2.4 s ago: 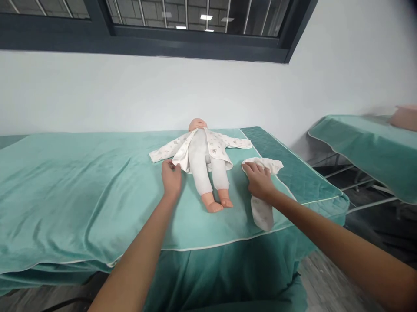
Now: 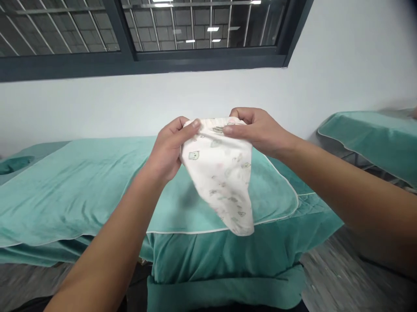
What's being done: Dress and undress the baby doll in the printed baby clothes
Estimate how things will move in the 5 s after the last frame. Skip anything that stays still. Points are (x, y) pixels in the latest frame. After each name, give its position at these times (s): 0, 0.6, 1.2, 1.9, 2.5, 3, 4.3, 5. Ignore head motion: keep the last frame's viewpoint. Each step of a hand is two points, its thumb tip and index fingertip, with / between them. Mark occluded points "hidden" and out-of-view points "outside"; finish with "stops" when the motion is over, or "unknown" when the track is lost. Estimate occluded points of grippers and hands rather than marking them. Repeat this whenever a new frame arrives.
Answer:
printed baby pants: (220, 169) (210, 183) (210, 181) (209, 179) (213, 178) (207, 179) (223, 198) (214, 185)
left hand: (202, 124)/(196, 136) (216, 137)/(226, 147) (217, 146)/(222, 149) (210, 152)/(216, 149) (214, 142)/(220, 142) (212, 152)/(216, 150) (228, 182)/(231, 182) (225, 166)/(226, 163)
right hand: (220, 130)/(237, 129) (217, 125)/(213, 140) (213, 141)/(210, 148) (212, 145)/(205, 150) (223, 142)/(206, 156) (212, 152)/(205, 157) (230, 186)/(227, 187) (229, 167)/(229, 169)

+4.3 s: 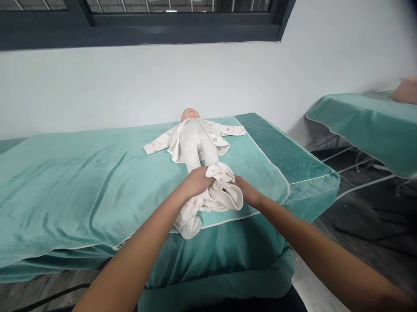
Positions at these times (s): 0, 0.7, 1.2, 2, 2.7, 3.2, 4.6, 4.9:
printed baby pants: (212, 197) (202, 182) (207, 165) (200, 158) (198, 156) (197, 162) (200, 159) (202, 158)
left hand: (216, 178)/(220, 177) (213, 161)/(213, 158) (217, 149)/(215, 144) (195, 142)/(194, 139) (193, 144)/(196, 142) (191, 147)/(191, 148) (192, 146)/(195, 147) (199, 156)/(198, 152)
right hand: (219, 184)/(216, 184) (218, 161)/(218, 163) unknown

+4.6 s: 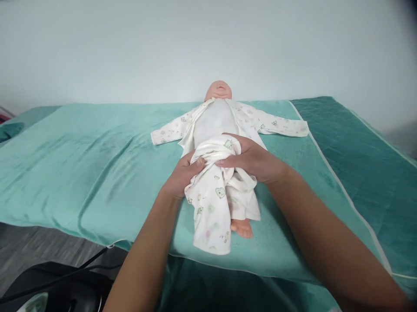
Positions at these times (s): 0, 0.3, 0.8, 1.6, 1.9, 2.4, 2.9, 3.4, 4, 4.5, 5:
printed baby pants: (218, 186) (222, 185) (211, 188) (229, 220) (244, 230) (222, 231) (224, 229) (212, 203) (213, 182) (215, 173) (214, 181)
left hand: (206, 161)/(213, 154) (216, 182)/(218, 166) unknown
right hand: (215, 165)/(209, 152) (214, 155)/(216, 147) (217, 194)/(210, 182) (222, 193)/(219, 185) (232, 201)/(224, 198) (219, 209)/(233, 200) (217, 205)/(231, 197) (213, 188)/(215, 184) (218, 158)/(220, 160) (222, 146)/(223, 138) (239, 133)/(242, 131)

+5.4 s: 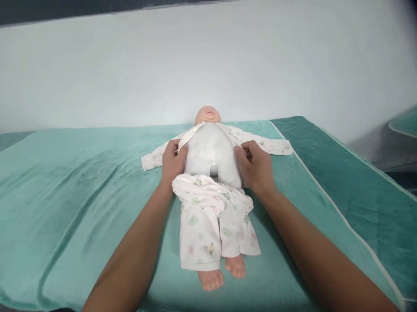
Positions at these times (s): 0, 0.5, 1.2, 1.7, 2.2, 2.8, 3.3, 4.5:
printed baby pants: (214, 217) (214, 217) (214, 217) (217, 226) (216, 222) (216, 222) (217, 206) (218, 194)
right hand: (237, 149)/(239, 156) (278, 147)/(279, 148) (242, 176)/(240, 180) (241, 203)/(243, 198) (240, 201)/(244, 196) (244, 207)/(251, 203) (249, 168)/(252, 174) (232, 139)/(236, 145)

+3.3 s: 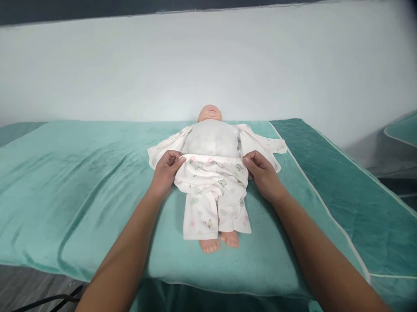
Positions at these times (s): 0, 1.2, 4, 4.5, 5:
left hand: (186, 159)/(181, 161) (194, 137)/(189, 141) unknown
right hand: (244, 159)/(246, 165) (231, 135)/(234, 140) (222, 149)/(220, 144) (221, 151)/(221, 139) (222, 147)/(222, 138)

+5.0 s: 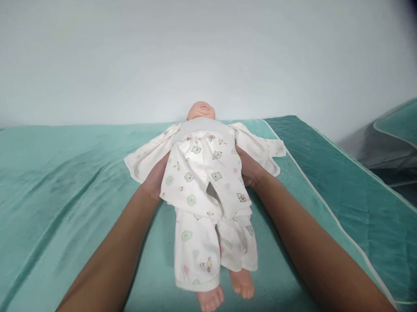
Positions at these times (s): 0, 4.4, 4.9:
left hand: (183, 149)/(198, 152) (178, 152)/(182, 149) (178, 160)/(176, 158)
right hand: (217, 157)/(216, 144) (223, 160)/(220, 158) (227, 160)/(227, 152)

